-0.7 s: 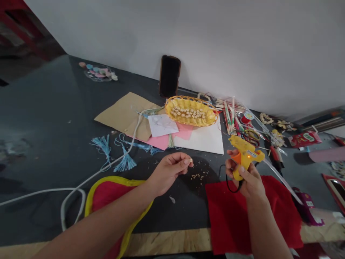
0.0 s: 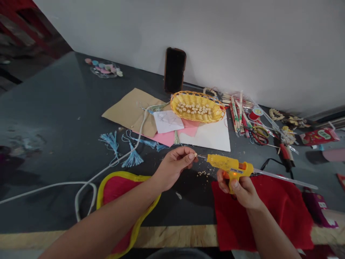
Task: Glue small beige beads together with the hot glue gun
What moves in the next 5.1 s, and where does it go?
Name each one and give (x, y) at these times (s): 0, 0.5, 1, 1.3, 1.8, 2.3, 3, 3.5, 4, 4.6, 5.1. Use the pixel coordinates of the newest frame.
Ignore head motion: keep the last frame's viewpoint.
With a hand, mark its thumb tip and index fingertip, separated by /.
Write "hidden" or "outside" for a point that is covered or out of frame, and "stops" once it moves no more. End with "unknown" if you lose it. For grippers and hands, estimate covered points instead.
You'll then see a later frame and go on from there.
yellow hot glue gun: (231, 166) (230, 167) (229, 168) (229, 168) (229, 167) (229, 168) (226, 145) stops
small beige bead cluster: (196, 155) (196, 156) (196, 156) (196, 156) (196, 155) (196, 156) (198, 158) (201, 159) (202, 162) (208, 172) (208, 172)
left hand: (196, 155)/(194, 157) (197, 155)/(195, 157) (198, 156)/(195, 158) (197, 156)/(195, 158) (197, 156)/(195, 158) (197, 155)/(194, 157) (199, 159)/(197, 160) (202, 162)/(198, 162) (203, 163)/(200, 164) (211, 173)/(207, 174) (211, 173)/(207, 175)
right hand: (233, 181)/(221, 180) (231, 181)/(221, 184) (230, 182)/(222, 186) (230, 182)/(223, 186) (230, 182)/(223, 185) (232, 182)/(221, 184) (237, 147)/(234, 148) (209, 171)/(208, 173) (206, 171)/(206, 173) (213, 174)/(211, 175) (211, 175)/(210, 176)

